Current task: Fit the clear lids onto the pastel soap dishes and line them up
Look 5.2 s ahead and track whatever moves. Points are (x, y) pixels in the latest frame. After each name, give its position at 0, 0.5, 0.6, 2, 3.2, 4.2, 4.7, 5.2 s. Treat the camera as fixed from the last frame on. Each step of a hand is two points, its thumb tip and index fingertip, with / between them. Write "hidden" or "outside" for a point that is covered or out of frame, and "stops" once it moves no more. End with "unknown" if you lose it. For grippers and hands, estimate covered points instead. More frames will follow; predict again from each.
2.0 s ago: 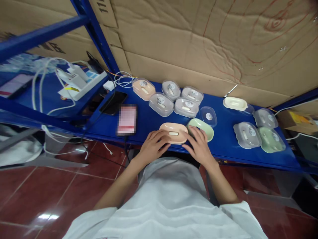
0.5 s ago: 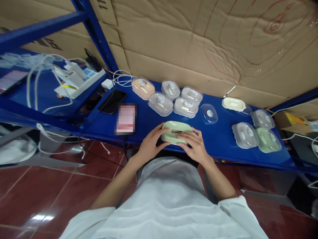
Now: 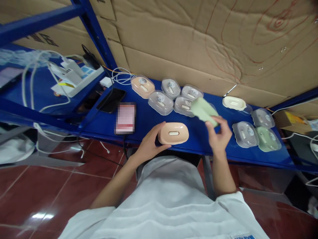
peach soap dish: (174, 133) (176, 133) (176, 135) (213, 111) stops
green soap dish: (204, 111) (220, 101) (220, 101) (220, 101) (220, 101) (220, 101) (213, 98) (192, 125)
cream soap dish base: (234, 103) (234, 103) (234, 103) (239, 101) (175, 128) (173, 132) (170, 130) (162, 123)
clear lid with sticker: (210, 116) (209, 118) (207, 123) (215, 109) stops
clear lid with sticker: (247, 109) (247, 109) (247, 109) hidden (235, 104) (204, 131) stops
left hand: (170, 146)/(165, 124) (167, 142)/(169, 133) (167, 143)/(168, 129) (168, 142)/(171, 137) (164, 139)/(169, 136) (166, 140)/(166, 138) (164, 139)/(165, 137) (158, 134)/(159, 130)
right hand: (206, 122)/(207, 119) (203, 122)/(208, 119) (203, 129)/(206, 124) (234, 108)/(232, 105) (232, 110)/(238, 102) (221, 122)/(221, 114) (212, 103)/(215, 103) (198, 138)/(193, 128)

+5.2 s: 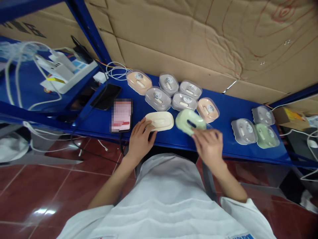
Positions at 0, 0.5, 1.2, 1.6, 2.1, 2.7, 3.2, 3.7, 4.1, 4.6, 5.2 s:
green soap dish: (191, 123) (182, 131) (186, 123) (170, 128) (174, 133) (172, 133) (215, 116) (227, 102) stops
gray soap dish: (158, 99) (158, 99) (158, 99) (158, 99) (158, 99) (158, 99) (158, 99) (161, 98) (173, 114) (176, 118) (170, 110)
gray soap dish: (184, 103) (184, 103) (184, 103) (184, 103) (184, 103) (184, 103) (184, 103) (184, 103) (197, 105) (199, 102) (202, 91)
clear lid with sticker: (203, 128) (203, 128) (203, 128) (203, 128) (201, 128) (173, 131) (216, 114) (227, 101) stops
clear lid with sticker: (158, 96) (158, 96) (158, 96) (158, 96) (158, 96) (158, 96) (158, 96) (163, 92) (185, 99) (179, 71) (179, 71)
clear lid with sticker: (186, 100) (186, 100) (186, 100) (186, 100) (186, 100) (186, 100) (186, 100) (186, 100) (201, 101) (219, 89) (219, 89)
left hand: (155, 132)/(157, 128) (149, 132)/(152, 127) (154, 132)/(156, 129) (165, 140)/(170, 132) (167, 143)/(172, 136) (169, 144)/(167, 125) (164, 134)/(167, 125) (150, 106)/(160, 95) (172, 112)/(172, 104) (181, 125)/(184, 120) (171, 109)/(179, 103)
right hand: (196, 136)/(192, 126) (189, 144)/(181, 134) (193, 134)/(192, 126) (182, 140)/(178, 130) (198, 134)/(202, 122) (173, 146)/(166, 136) (218, 124)/(219, 113) (203, 110)/(203, 99) (197, 110)/(195, 103) (192, 114)/(190, 106) (207, 98)/(201, 91)

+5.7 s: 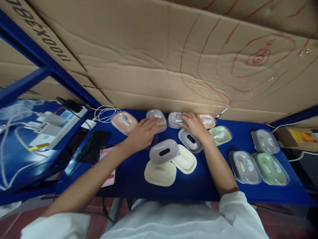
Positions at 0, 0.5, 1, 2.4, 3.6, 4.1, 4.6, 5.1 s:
green soap dish: (220, 135) (220, 135) (220, 135) (220, 135) (220, 134) (225, 125) (223, 135) (219, 125)
gray soap dish: (157, 121) (160, 130) (161, 131) (163, 136) stops
gray soap dish: (178, 120) (182, 122) (181, 123) (182, 127) stops
peach soap dish: (124, 123) (124, 123) (124, 123) (135, 130) (156, 121) stops
cream soap dish base: (160, 173) (160, 173) (160, 173) (160, 173) (157, 167) (161, 165) stops
clear lid with sticker: (221, 134) (221, 134) (221, 134) (221, 134) (222, 132) (227, 123) (232, 126) (232, 126)
left hand: (154, 134)/(165, 128) (161, 127)/(161, 125) (161, 135)/(163, 131) (136, 138)/(140, 132) (172, 175)/(178, 169) (170, 168)/(176, 164) (168, 168)/(175, 164) (170, 168)/(177, 162)
right hand: (180, 124)/(178, 115) (183, 130)/(181, 126) (180, 129)/(180, 127) (203, 132)/(196, 124) (226, 141)/(221, 131) (234, 132)/(231, 120) (223, 139)/(225, 133) (221, 136)/(219, 129)

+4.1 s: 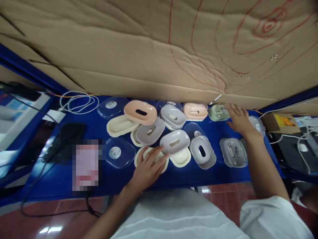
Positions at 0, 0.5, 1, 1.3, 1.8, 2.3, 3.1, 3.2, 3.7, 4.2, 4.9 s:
green soap dish: (219, 113) (216, 124) (214, 114) (177, 127) stops
gray soap dish: (234, 153) (234, 153) (234, 153) (232, 152) (231, 149) (161, 145) (170, 104) stops
green soap dish: (260, 152) (260, 152) (260, 152) (260, 152) (260, 152) (260, 152) (260, 152) (255, 148) (200, 146) (147, 142) (211, 123)
gray soap dish: (258, 126) (258, 126) (258, 126) (258, 126) (258, 126) (258, 126) (258, 126) (258, 126) (258, 126) (258, 126) (250, 124)
cream soap dish base: (151, 160) (151, 160) (151, 159) (154, 157) (155, 165) stops
cream soap dish base: hidden hidden hidden hidden (223, 151) (145, 148) (156, 124) (155, 121) (153, 124) stops
cream soap dish base: hidden hidden hidden hidden hidden hidden hidden hidden hidden (139, 148) (171, 125)
clear lid with sticker: (221, 111) (227, 114) stops
clear lid with sticker: (237, 151) (236, 150) (235, 150) (234, 149) (237, 149) (220, 128) (197, 100) stops
clear lid with sticker: (262, 151) (262, 151) (262, 151) (262, 151) (262, 151) (262, 151) (262, 151) (257, 147) (203, 144) (168, 99) (168, 99)
clear lid with sticker: (259, 125) (259, 125) (259, 125) (259, 125) (259, 125) (259, 125) (259, 125) (259, 125) (259, 125) (259, 125) (252, 123)
left hand: (161, 161)/(168, 156) (159, 161)/(167, 157) (161, 160)/(169, 154) (163, 162)/(171, 156) (177, 169)/(177, 151) (163, 154)/(143, 130) (153, 116)/(139, 97) (153, 115)/(149, 100) (181, 164)/(167, 131) (156, 150)/(133, 129) (164, 142)/(164, 131)
right hand: (227, 120)/(224, 108) (215, 127)/(217, 121) (214, 125)/(213, 117) (221, 143)/(226, 130) (227, 156)/(235, 143) (175, 139)/(172, 121) (230, 129)/(237, 118) (244, 141)/(258, 134) (203, 163)/(212, 146) (165, 131)/(162, 112) (236, 122)/(246, 116)

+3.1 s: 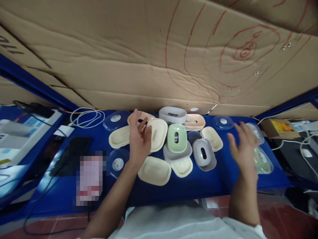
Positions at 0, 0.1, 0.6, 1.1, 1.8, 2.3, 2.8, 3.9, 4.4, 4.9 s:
gray soap dish: (177, 153) (177, 153) (177, 153) (177, 153) (177, 153) (177, 153) (177, 153) (177, 153) (177, 153) (175, 181)
green soap dish: (262, 161) (254, 155) (199, 154) (156, 149) (210, 137) stops
gray soap dish: (255, 134) (255, 134) (255, 134) (255, 134) (248, 131) (228, 132) (175, 158) (215, 125) stops
cream soap dish base: (155, 171) (155, 171) (155, 171) (155, 171) (155, 171) (155, 171) (155, 171) (155, 171) (155, 176) (159, 192)
cream soap dish base: hidden hidden hidden (143, 157) (172, 134) stops
cream soap dish base: hidden hidden hidden hidden hidden hidden (165, 173) (192, 164) (234, 159) (237, 169)
clear lid with sticker: (264, 159) (256, 153) (202, 152) (168, 111) stops
clear lid with sticker: (257, 133) (257, 133) (257, 133) (257, 133) (249, 130) (230, 131) hidden hidden hidden hidden
left hand: (154, 128)/(141, 111) (153, 126)/(150, 114) (181, 173)/(167, 141) (157, 160)/(135, 140) (165, 152)/(164, 141) (179, 165)/(175, 147) (179, 176)/(161, 143) (199, 192)/(182, 152) (156, 188)/(160, 184) (158, 198)/(163, 191)
right hand: (227, 137)/(233, 126) (243, 148)/(256, 140) (203, 172)/(210, 154) (165, 141)/(161, 123) (233, 129)/(243, 123) (219, 144)/(234, 130) (199, 136)/(202, 121) (200, 186)/(192, 169) (229, 162)/(232, 155) (181, 172)/(177, 164)

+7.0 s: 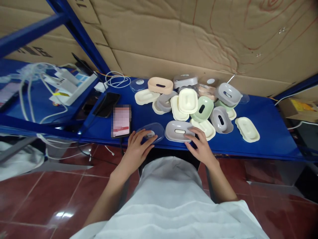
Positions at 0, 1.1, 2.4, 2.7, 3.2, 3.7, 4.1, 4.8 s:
green soap dish: (202, 109) (202, 109) (202, 109) (202, 109) (198, 113) (177, 133) (175, 134) (170, 139)
gray soap dish: (180, 131) (172, 130) (235, 119) (269, 130) stops
gray soap dish: (222, 120) (222, 120) (222, 120) (222, 120) (222, 120) (222, 120) (222, 120) (183, 132)
cream soap dish base: (205, 129) (205, 129) (205, 129) (204, 129) (182, 138) hidden hidden hidden
clear lid with sticker: (151, 133) (172, 128) (236, 116) (271, 128) stops
left hand: (150, 145)/(156, 137) (166, 139)/(170, 128) (170, 139)/(176, 128) (192, 142)/(203, 137) (179, 148)/(187, 147) (171, 145)/(172, 132) (169, 146)/(172, 138) (168, 145)/(166, 129)
right hand: (187, 143)/(184, 136) (182, 141)/(178, 129) (231, 133)/(249, 122) (263, 131)/(278, 130) (202, 127)/(200, 117) (178, 145)/(174, 139) (178, 148)/(171, 140) (203, 125)/(193, 123)

